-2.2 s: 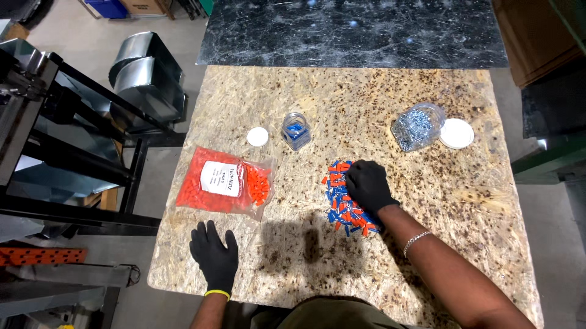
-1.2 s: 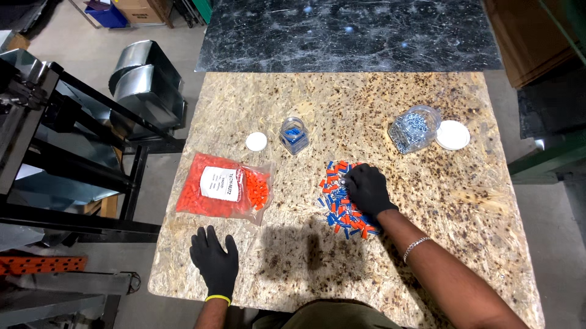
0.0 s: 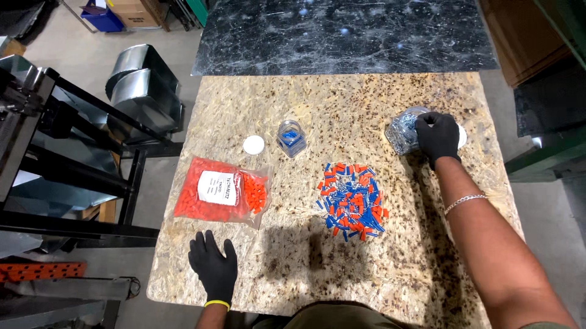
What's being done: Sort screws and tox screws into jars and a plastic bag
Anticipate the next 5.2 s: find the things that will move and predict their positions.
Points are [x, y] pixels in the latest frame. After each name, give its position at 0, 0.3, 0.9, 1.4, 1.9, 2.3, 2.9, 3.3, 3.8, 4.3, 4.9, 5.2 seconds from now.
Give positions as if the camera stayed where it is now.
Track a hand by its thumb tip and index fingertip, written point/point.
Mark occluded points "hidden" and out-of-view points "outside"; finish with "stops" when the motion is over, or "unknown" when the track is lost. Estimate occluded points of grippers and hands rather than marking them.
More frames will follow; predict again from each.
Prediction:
orange wall plug: hidden hidden hidden [330, 162] [296, 175] hidden hidden hidden hidden hidden hidden hidden
right hand: [420, 119]/[417, 120] [394, 137]/[392, 134] [332, 181]/[335, 178] [333, 167]/[327, 164] [295, 178]/[300, 186] [271, 191]/[267, 193] [356, 178]/[354, 184] [343, 186]/[352, 192] [347, 179]/[350, 187] [362, 157]/[361, 155] [419, 130]/[422, 119] [355, 194]/[354, 183]

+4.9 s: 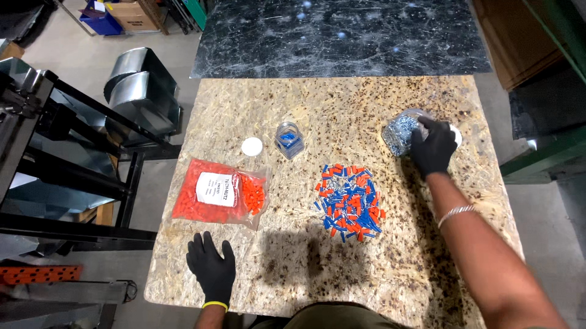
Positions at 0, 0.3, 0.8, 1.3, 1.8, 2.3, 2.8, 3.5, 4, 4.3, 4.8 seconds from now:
pile of orange and blue wall plugs and screws: [349, 201] [349, 201] [341, 195] [348, 188] [345, 186] [340, 190] stops
orange wall plug: hidden hidden hidden hidden hidden hidden [355, 174] [305, 177] hidden hidden hidden
right hand: [415, 131]/[418, 120] [353, 194]/[352, 184] [340, 208]/[338, 189] [328, 236]/[324, 209] [331, 206]/[322, 193] [352, 189]/[350, 181] [354, 176]/[350, 171] [305, 176]/[307, 184] [268, 191]/[264, 185] [341, 166]/[338, 164] [376, 166]/[371, 164]

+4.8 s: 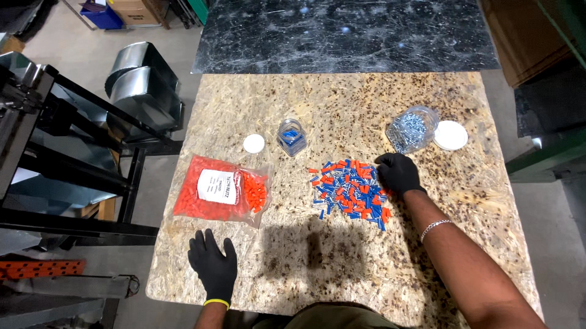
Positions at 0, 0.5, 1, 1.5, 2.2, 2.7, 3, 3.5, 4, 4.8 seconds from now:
right hand: [380, 164]/[376, 162] [373, 169]/[370, 164] [366, 166]/[364, 164] [339, 163]/[337, 153] [335, 132]/[334, 125] [360, 160]/[357, 163] [340, 163]/[341, 158] [345, 159]/[343, 159] [350, 158]/[341, 155] [276, 183]/[274, 183]

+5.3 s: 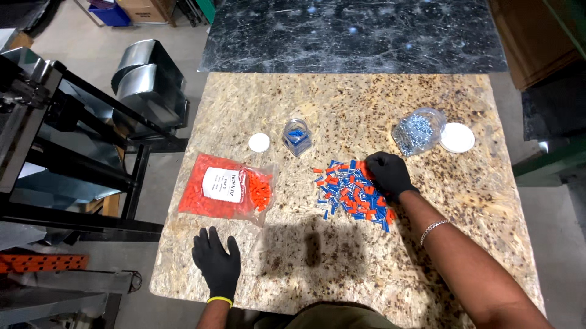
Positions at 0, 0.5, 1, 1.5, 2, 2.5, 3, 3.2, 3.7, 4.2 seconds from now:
orange wall plug: hidden hidden [352, 175] [353, 156] [299, 189] hidden hidden hidden hidden hidden
right hand: [370, 161]/[365, 162] [354, 177]/[346, 172] [351, 175]/[350, 172] [357, 160]/[351, 155] [297, 185]/[309, 197] [294, 172]/[295, 180] [321, 187]/[324, 193] [311, 194]/[317, 198] [310, 186]/[314, 192] [350, 176]/[347, 172]

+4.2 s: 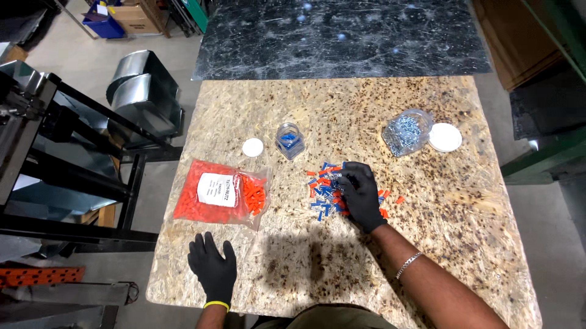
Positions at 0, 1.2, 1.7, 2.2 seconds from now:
right hand: [342, 177]/[340, 173] [379, 152]/[374, 153] [399, 184]/[394, 184] [391, 196]/[399, 208]

